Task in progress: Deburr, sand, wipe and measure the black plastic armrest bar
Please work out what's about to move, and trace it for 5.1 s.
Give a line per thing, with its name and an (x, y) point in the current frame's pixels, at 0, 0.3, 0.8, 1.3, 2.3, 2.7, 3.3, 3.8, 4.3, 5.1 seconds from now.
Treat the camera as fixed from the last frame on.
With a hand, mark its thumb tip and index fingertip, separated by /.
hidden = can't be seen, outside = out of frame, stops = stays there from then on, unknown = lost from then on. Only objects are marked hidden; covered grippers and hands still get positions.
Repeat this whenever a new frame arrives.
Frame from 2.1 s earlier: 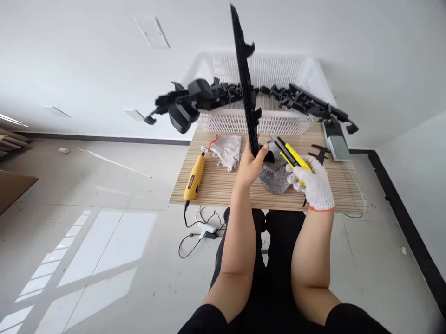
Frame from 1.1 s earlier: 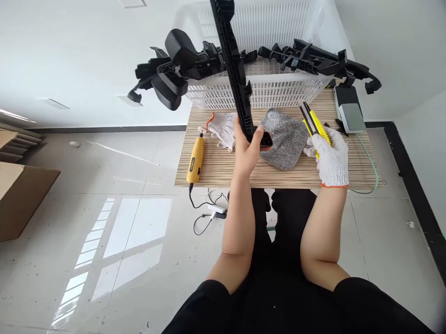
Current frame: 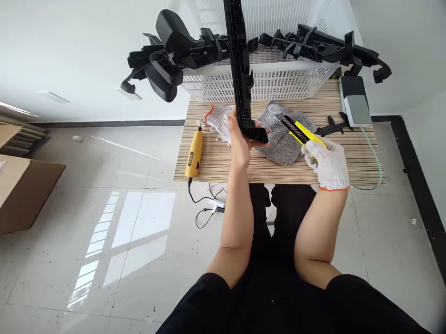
black plastic armrest bar: (240, 67) (244, 71) (247, 69) (248, 69) (249, 68) (250, 68) (250, 68) (250, 67) (250, 66) (250, 63)
yellow and black utility knife: (302, 135) (293, 130) (293, 135) (293, 134) (294, 137) (293, 135) (285, 147) (286, 144) (290, 140) (318, 129)
left hand: (224, 111)/(239, 98) (227, 112)/(244, 98) (228, 113)/(246, 98) (228, 112)/(246, 98) (228, 111)/(246, 100) (231, 111)/(252, 101) (231, 110)/(250, 100) (232, 110)/(252, 102) stops
right hand: (301, 147)/(298, 142) (295, 142)/(292, 137) (294, 146)/(291, 139) stops

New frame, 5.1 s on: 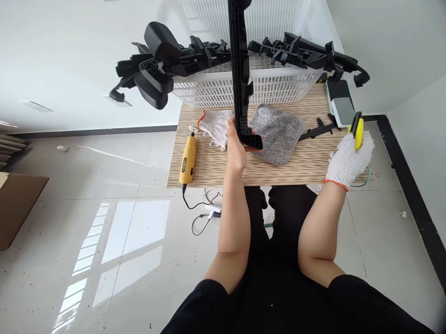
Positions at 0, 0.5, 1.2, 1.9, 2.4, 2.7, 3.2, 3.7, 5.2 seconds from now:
black plastic armrest bar: (240, 71) (241, 70) (240, 71) (239, 71) (238, 72) (238, 72) (241, 63) (244, 46) (242, 57)
yellow and black utility knife: (309, 131) (325, 124) (283, 145) (280, 149) (282, 147) (282, 145) (281, 152) (280, 146) (284, 144)
left hand: (224, 116)/(244, 109) (226, 117)/(243, 110) (224, 116)/(248, 112) (235, 118)/(245, 119) (235, 120)/(243, 119) (235, 120)/(244, 119) (234, 119)/(245, 122) (234, 118)/(250, 129) (233, 117)/(249, 126)

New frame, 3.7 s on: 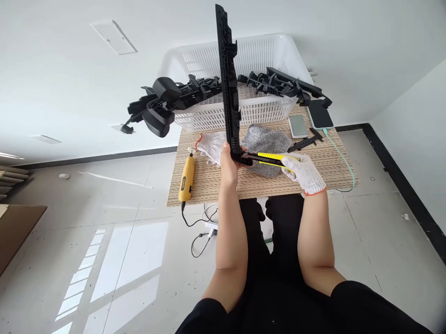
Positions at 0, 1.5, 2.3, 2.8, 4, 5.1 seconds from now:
black plastic armrest bar: (229, 85) (229, 93) (228, 96) (222, 102) (246, 108) (260, 102)
yellow and black utility knife: (269, 160) (272, 158) (269, 163) (280, 149) (268, 161) (272, 150)
left hand: (226, 139)/(241, 147) (225, 138)/(240, 144) (224, 139)/(241, 145) (235, 140)/(248, 141) (222, 144)/(252, 143) (248, 152)/(253, 151)
right hand: (279, 160)/(277, 161) (280, 155)/(291, 164) (278, 156)/(287, 162) (291, 145)/(296, 155) (277, 154)/(283, 160) (280, 151)/(278, 147)

